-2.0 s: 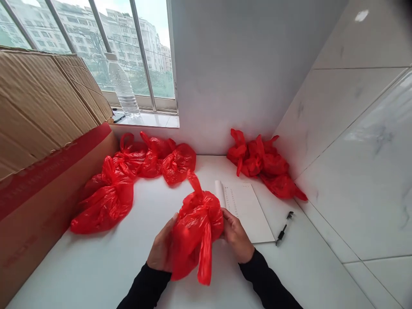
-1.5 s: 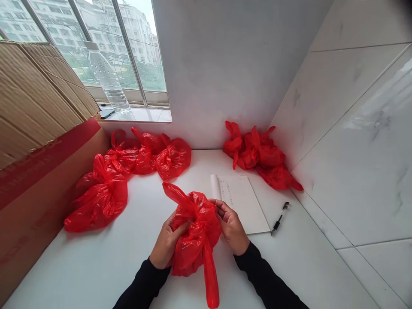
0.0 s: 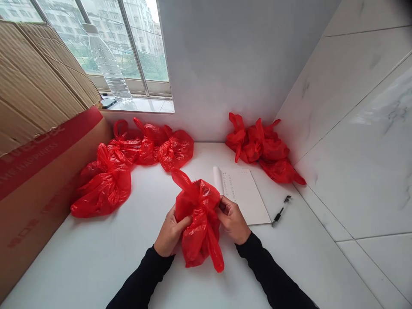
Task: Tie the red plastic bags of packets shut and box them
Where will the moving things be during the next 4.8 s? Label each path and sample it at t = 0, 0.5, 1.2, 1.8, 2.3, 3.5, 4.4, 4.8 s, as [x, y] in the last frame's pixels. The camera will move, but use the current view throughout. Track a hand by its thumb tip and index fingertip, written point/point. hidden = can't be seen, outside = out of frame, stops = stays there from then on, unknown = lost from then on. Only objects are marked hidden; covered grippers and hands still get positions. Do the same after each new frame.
knotted red plastic bag: [198, 219] [196, 208] [193, 208] [198, 207] [201, 206] [195, 209] [200, 205] [197, 204]
left hand: [196, 214]/[194, 207] [192, 207]/[191, 203] [196, 215]/[190, 200] [201, 220]/[195, 201] [199, 219]/[197, 199] [194, 212]/[189, 198] [193, 219]/[192, 196] [200, 219]/[195, 199]
right hand: [210, 208]/[207, 203] [215, 202]/[209, 196] [209, 209]/[205, 200] [214, 205]/[212, 196] [217, 201]/[213, 199] [208, 214]/[207, 209] [211, 210]/[210, 196] [210, 211]/[211, 198]

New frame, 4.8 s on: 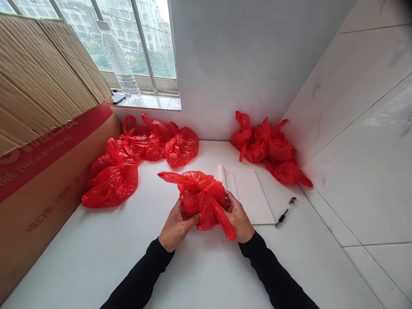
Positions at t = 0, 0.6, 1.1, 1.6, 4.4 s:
knotted red plastic bag: [202, 199] [202, 202] [200, 201] [201, 200] [188, 193]
left hand: [204, 214]/[199, 194] [194, 202]/[194, 191] [199, 207]/[193, 190] [204, 212]/[197, 188] [189, 196]/[186, 185]
right hand: [214, 207]/[215, 193] [213, 208]/[213, 192] [215, 212]/[213, 189] [214, 209]/[216, 189] [240, 279]/[223, 276]

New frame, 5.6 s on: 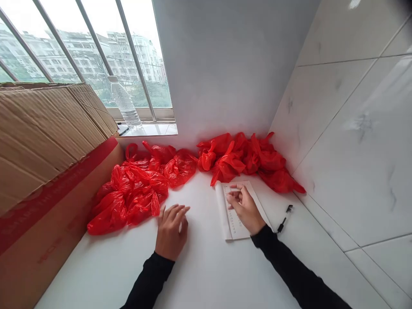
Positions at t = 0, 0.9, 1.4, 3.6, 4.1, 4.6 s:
right hand: [228, 194]/[230, 188] [227, 165]/[224, 156] [216, 192]/[213, 179] unknown

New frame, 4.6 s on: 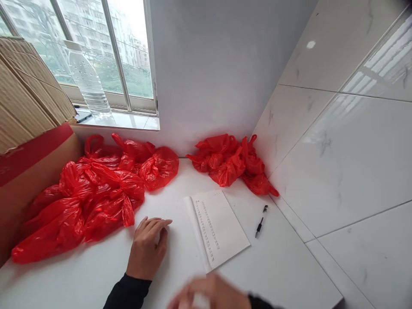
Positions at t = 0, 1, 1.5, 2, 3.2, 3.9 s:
red plastic bag of packets: [226, 171] [217, 188] [196, 225] [196, 223] [200, 218] [204, 208]
left hand: [164, 227]/[171, 223] [169, 225]/[173, 219] [177, 223]/[181, 216] [177, 225]/[178, 221] [176, 225]/[176, 219] [177, 177]/[175, 174]
right hand: outside [229, 179]/[227, 179] [216, 210]/[214, 202] [232, 204]/[232, 197] [238, 203]/[233, 204] [237, 179]/[234, 174]

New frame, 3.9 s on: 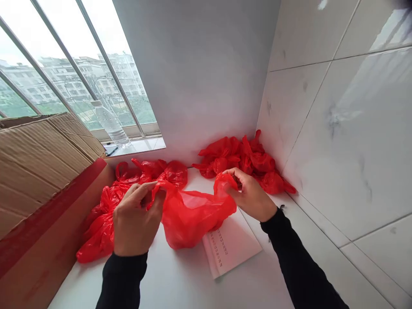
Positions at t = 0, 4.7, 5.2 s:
red plastic bag of packets: [193, 215] hidden [182, 235]

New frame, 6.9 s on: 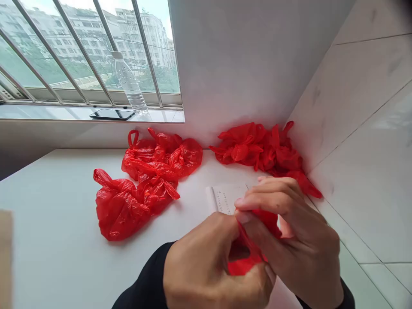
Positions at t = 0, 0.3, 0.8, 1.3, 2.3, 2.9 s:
red plastic bag of packets: [252, 240] [226, 240] [226, 234] [223, 224] [200, 210] [199, 202]
left hand: [263, 261]/[253, 256] [247, 194]/[233, 229] [216, 223]/[236, 216] [206, 192]/[227, 186] [168, 164]/[167, 170] [202, 207]/[204, 185]
right hand: [252, 208]/[243, 207] [247, 193]/[240, 195] [242, 184]/[228, 181] [227, 189]/[219, 187] [233, 198]/[233, 209] [217, 220]/[208, 216]

